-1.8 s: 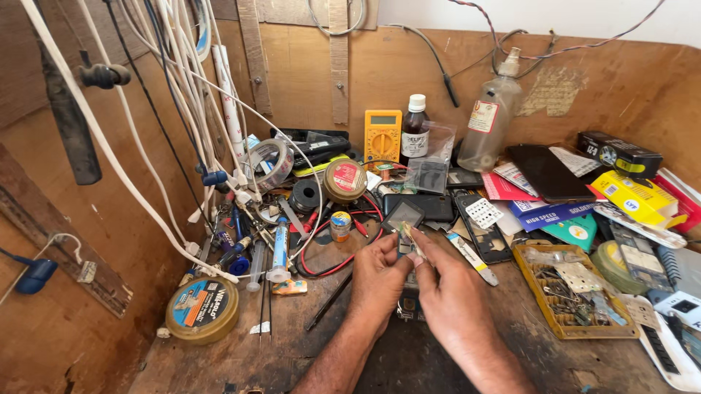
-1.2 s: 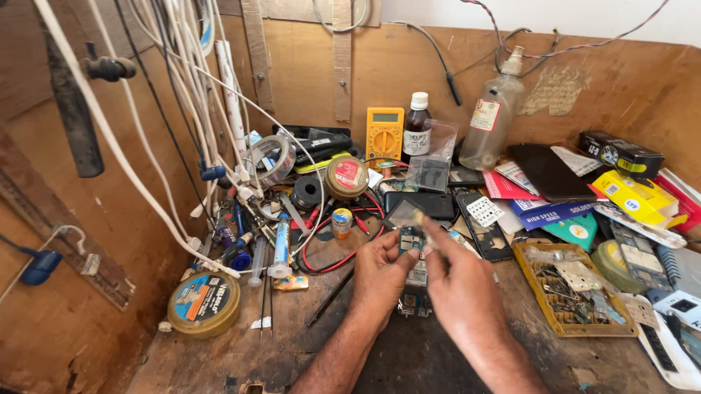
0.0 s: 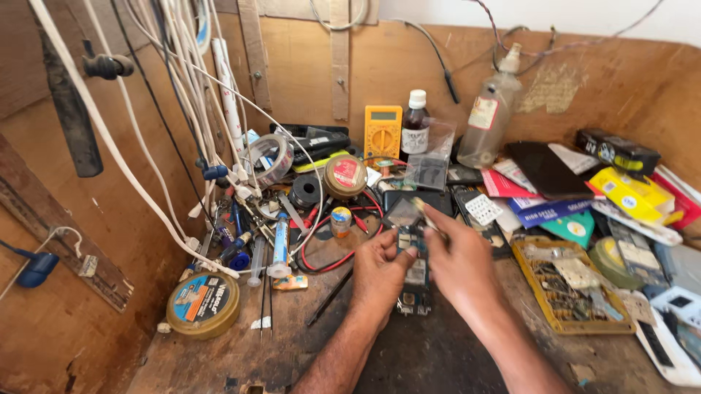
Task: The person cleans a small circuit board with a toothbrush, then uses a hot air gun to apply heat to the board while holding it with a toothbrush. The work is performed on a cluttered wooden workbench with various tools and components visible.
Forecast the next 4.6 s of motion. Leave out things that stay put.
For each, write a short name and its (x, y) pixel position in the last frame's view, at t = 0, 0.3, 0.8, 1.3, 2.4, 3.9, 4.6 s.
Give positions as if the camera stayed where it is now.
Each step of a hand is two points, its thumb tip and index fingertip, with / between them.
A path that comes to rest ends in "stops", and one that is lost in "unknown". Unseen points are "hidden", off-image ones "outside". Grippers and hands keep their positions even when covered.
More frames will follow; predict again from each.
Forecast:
white and green toothbrush: (428, 222) (415, 252) (412, 247) (416, 247) (443, 236) (464, 249) (459, 242)
right hand: (425, 231)/(425, 204) (422, 266)/(417, 236) (416, 256)/(409, 222) (419, 260)/(412, 227) (440, 245)/(436, 215) (458, 259)/(460, 229) (454, 251)/(457, 215)

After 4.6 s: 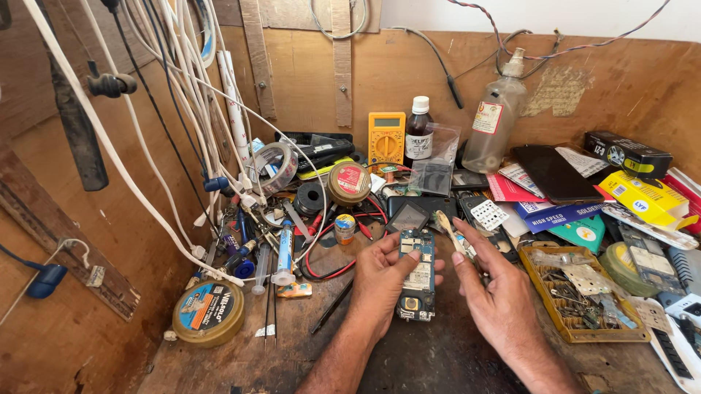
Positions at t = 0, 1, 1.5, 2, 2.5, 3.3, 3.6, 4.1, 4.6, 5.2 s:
white and green toothbrush: (461, 247) (455, 255) (447, 269) (449, 268) (478, 272) (449, 288) (444, 280) (428, 274) (429, 269) (486, 264)
left hand: (419, 251)/(424, 238) (422, 260)/(429, 239) (422, 263)/(431, 252) (419, 266)/(431, 254) (420, 265)/(426, 245) (404, 243)/(419, 239) (404, 241)/(422, 238) (406, 245)/(422, 240) (392, 238)/(416, 241) (398, 236)/(415, 233)
right hand: (456, 257)/(459, 221) (465, 271)/(445, 241) (457, 285)/(445, 256) (463, 282)/(444, 254) (483, 283)/(470, 256) (458, 296)/(444, 268) (451, 289)/(442, 260) (433, 280)/(423, 248) (435, 280)/(430, 256) (488, 273)/(493, 257)

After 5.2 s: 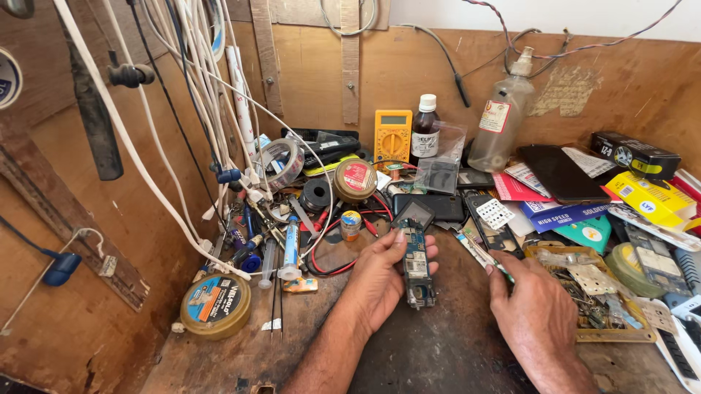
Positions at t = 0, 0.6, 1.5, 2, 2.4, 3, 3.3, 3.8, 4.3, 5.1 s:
small phone circuit board with attached screen: (416, 265) (424, 263) (443, 253) (443, 254) (445, 257) (436, 255) (422, 251) stops
white and green toothbrush: (489, 260) (486, 265) (500, 281) stops
left hand: (401, 233)/(418, 230) (416, 240)/(421, 230) (443, 275)/(442, 222) (445, 274)/(443, 220) (418, 231)/(453, 237) (437, 279)/(439, 234) (433, 274)/(409, 219) (406, 234)/(402, 213) (411, 238)/(401, 215) (412, 238)/(404, 218)
right hand: (491, 270)/(496, 255) (481, 275)/(496, 255) (448, 282)/(456, 238) (447, 285)/(452, 243) (471, 273)/(475, 223) (466, 260)/(465, 216) (435, 291)/(434, 260) (442, 290)/(440, 262) stops

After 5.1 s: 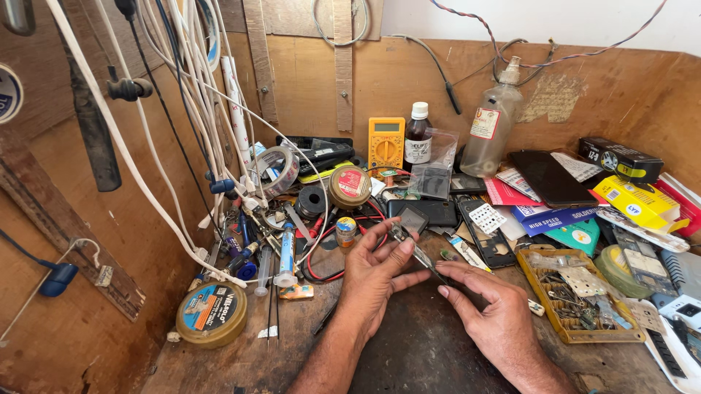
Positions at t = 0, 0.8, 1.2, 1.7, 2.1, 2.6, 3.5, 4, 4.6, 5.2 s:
small phone circuit board with attached screen: (419, 256) (419, 257) (413, 257) (415, 264) (416, 258) (419, 266) (427, 277) (424, 278) (421, 274) (437, 289)
left hand: (408, 243)/(401, 223) (401, 241)/(396, 224) (401, 244)/(393, 226) (400, 247)/(392, 226) (393, 240)/(393, 229) (395, 241)/(398, 232) (379, 236)/(363, 215) (255, 230)/(255, 224) (254, 219)/(249, 214) (463, 243)/(457, 239)
right hand: (443, 293)/(441, 268) (444, 286)/(446, 267) (447, 283)/(449, 260) (404, 269)/(402, 250) (531, 238)/(536, 222) (543, 255)/(544, 243) (419, 293)/(438, 255) (416, 292)/(432, 257) (416, 289)/(432, 258) (446, 270)/(443, 255)

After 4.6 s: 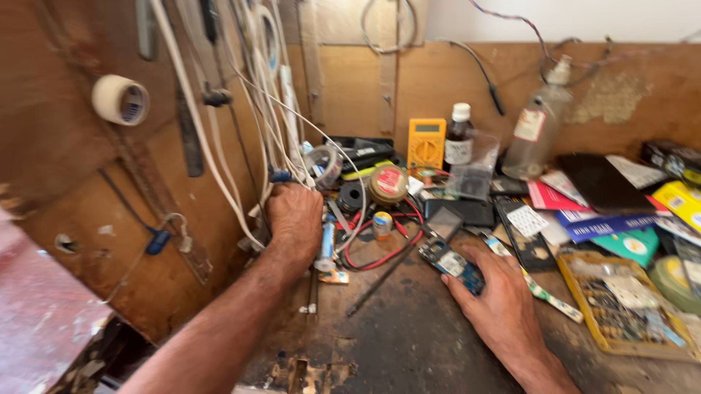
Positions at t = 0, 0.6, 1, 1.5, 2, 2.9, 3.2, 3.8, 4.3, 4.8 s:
small phone circuit board with attached screen: (452, 265) (467, 278) (458, 268) (465, 248) (441, 242) stops
thin metal tweezers: hidden (492, 246) (484, 262) (514, 256) (494, 240) (486, 254) (483, 248) (481, 250) (470, 255) (481, 254)
left hand: (302, 209)/(298, 204) (492, 235)/(488, 231) (407, 215)/(422, 224) (430, 225)/(424, 218) (437, 230)/(430, 217) (440, 231)/(434, 217) (442, 235)/(436, 218) (438, 233)/(435, 219) (440, 230)/(427, 210) (431, 227)/(427, 208)
right hand: (448, 279)/(465, 251) (476, 261)/(474, 248) (453, 288)/(487, 255) (477, 267)/(499, 271) (501, 235)/(484, 235) (461, 265)/(479, 249) (489, 248)/(481, 247) (487, 259)/(486, 251) (474, 263)/(470, 253) (487, 262)/(488, 257)

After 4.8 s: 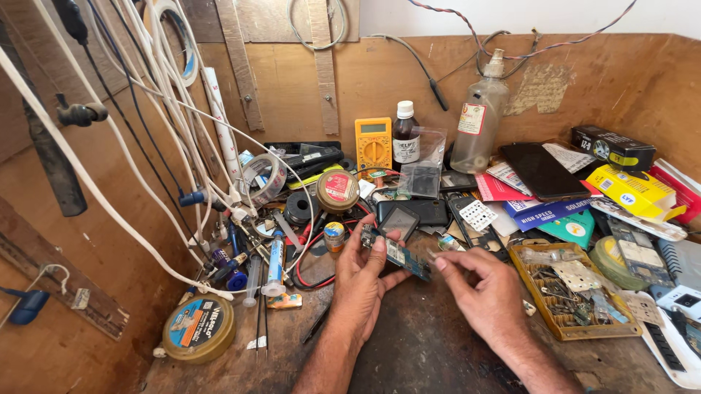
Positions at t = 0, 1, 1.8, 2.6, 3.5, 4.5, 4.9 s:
thin metal tweezers: (434, 258) (422, 262) (418, 261) (409, 260) (404, 259) stops
right hand: (441, 267)/(441, 260) (426, 268)/(428, 264) (425, 270)/(422, 261) (416, 272)/(417, 262) (413, 269)/(414, 260) stops

